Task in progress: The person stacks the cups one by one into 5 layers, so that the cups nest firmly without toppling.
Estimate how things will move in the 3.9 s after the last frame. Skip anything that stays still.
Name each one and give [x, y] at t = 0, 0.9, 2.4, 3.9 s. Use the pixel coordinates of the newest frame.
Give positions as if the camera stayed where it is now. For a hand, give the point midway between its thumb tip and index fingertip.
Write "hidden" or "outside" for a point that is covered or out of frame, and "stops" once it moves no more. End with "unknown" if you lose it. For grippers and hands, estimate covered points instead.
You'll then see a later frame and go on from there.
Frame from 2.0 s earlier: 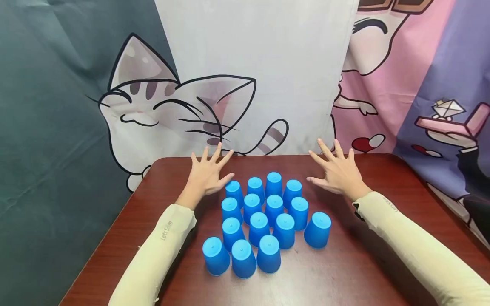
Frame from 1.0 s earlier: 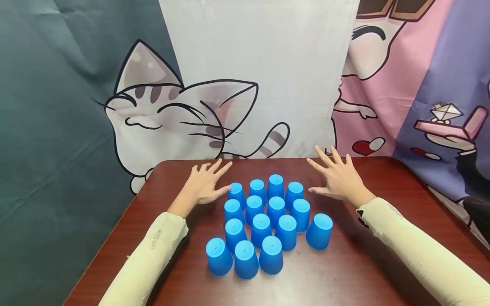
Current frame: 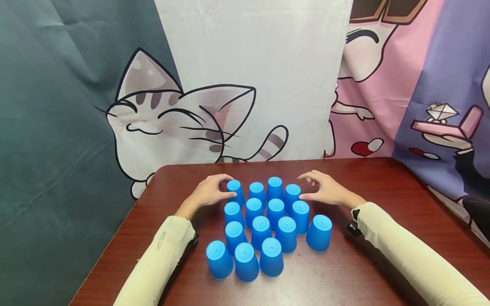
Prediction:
blue plastic cup: [236, 192] [232, 176] [231, 171] [231, 171]
blue plastic cup: [292, 196] [292, 196] [294, 191] [284, 165]
left hand: [234, 188] [229, 168] [223, 165] [224, 171]
right hand: [300, 189] [296, 194] [298, 188] [286, 160]

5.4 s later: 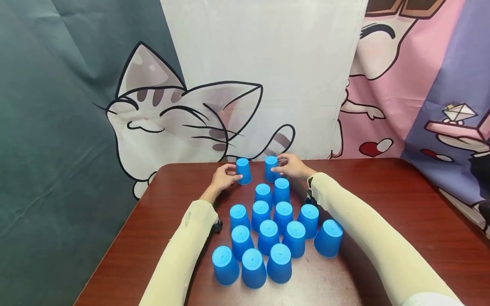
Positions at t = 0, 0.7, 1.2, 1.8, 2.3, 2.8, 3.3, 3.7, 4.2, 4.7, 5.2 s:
blue plastic cup: [282, 190] [282, 190] [282, 190] [282, 190] [282, 190] [282, 190] [282, 189] [286, 188] [290, 181] [289, 174] [288, 171]
left hand: [238, 172] [240, 172] [239, 171] [245, 175] [258, 184] [263, 188] stops
right hand: [274, 165] [269, 166] [274, 167] [289, 174] [285, 182] [283, 186] [283, 186] [287, 183] [292, 174] [291, 167] [289, 163]

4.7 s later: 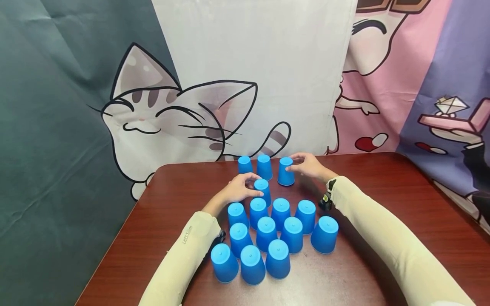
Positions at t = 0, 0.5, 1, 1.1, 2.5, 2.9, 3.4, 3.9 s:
left hand: [262, 187] [261, 187] [262, 187] [262, 187] [263, 187] [265, 186] [265, 183] [259, 173]
right hand: [287, 165] [285, 161] [284, 160] [284, 160] [294, 166] [296, 169] [297, 175] [299, 183]

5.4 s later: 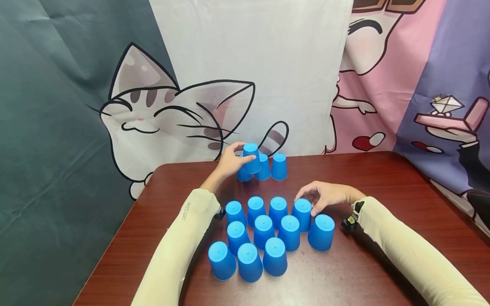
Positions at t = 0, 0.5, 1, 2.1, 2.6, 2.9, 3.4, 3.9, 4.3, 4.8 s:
blue plastic cup: [302, 214] [302, 214] [302, 214] [302, 214] [302, 205] [301, 191] [303, 172] [301, 167] [298, 167] [296, 167]
left hand: [250, 149] [246, 143] [246, 141] [237, 155] [239, 163] [242, 167] [247, 174] [253, 187] [254, 196] [256, 203]
right hand: [302, 209] [302, 209] [302, 210] [303, 210] [304, 199] [305, 185] [307, 165] [304, 162] [301, 161] [298, 162]

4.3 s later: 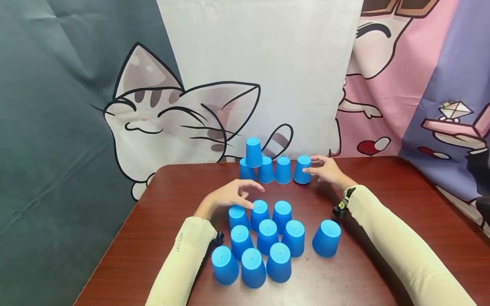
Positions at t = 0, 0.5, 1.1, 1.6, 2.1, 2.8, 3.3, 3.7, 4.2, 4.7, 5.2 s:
blue plastic cup: [260, 212] [260, 212] [260, 213] [261, 213] [261, 211] [261, 204] [261, 194] [260, 190] [259, 186] [258, 186] [259, 191]
blue plastic cup: [327, 239] [327, 239] [327, 239] [327, 239] [327, 239] [327, 239] [327, 239] [327, 233] [319, 209] [311, 188] [302, 176]
left hand: [259, 199] [260, 206] [261, 209] [261, 209] [262, 206] [260, 196] [260, 185] [259, 181] [257, 177] [257, 178] [259, 182]
right hand: [305, 164] [303, 165] [306, 166] [309, 171] [315, 179] [327, 216] [330, 229] [330, 225] [322, 199] [315, 180] [305, 167]

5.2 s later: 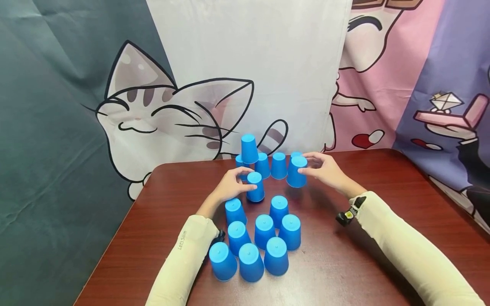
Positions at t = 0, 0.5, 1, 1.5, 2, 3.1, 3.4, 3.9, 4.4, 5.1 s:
blue plastic cup: [297, 172] [285, 162] [279, 153] [273, 149] [269, 147] stops
left hand: [254, 179] [254, 181] [255, 183] [254, 183] [255, 183] [246, 181] [241, 181] [237, 195] [236, 209] [239, 196]
right hand: [300, 163] [287, 152] [280, 145] [273, 140] [270, 138] [283, 158] [279, 169] [267, 178] [256, 184] [258, 183]

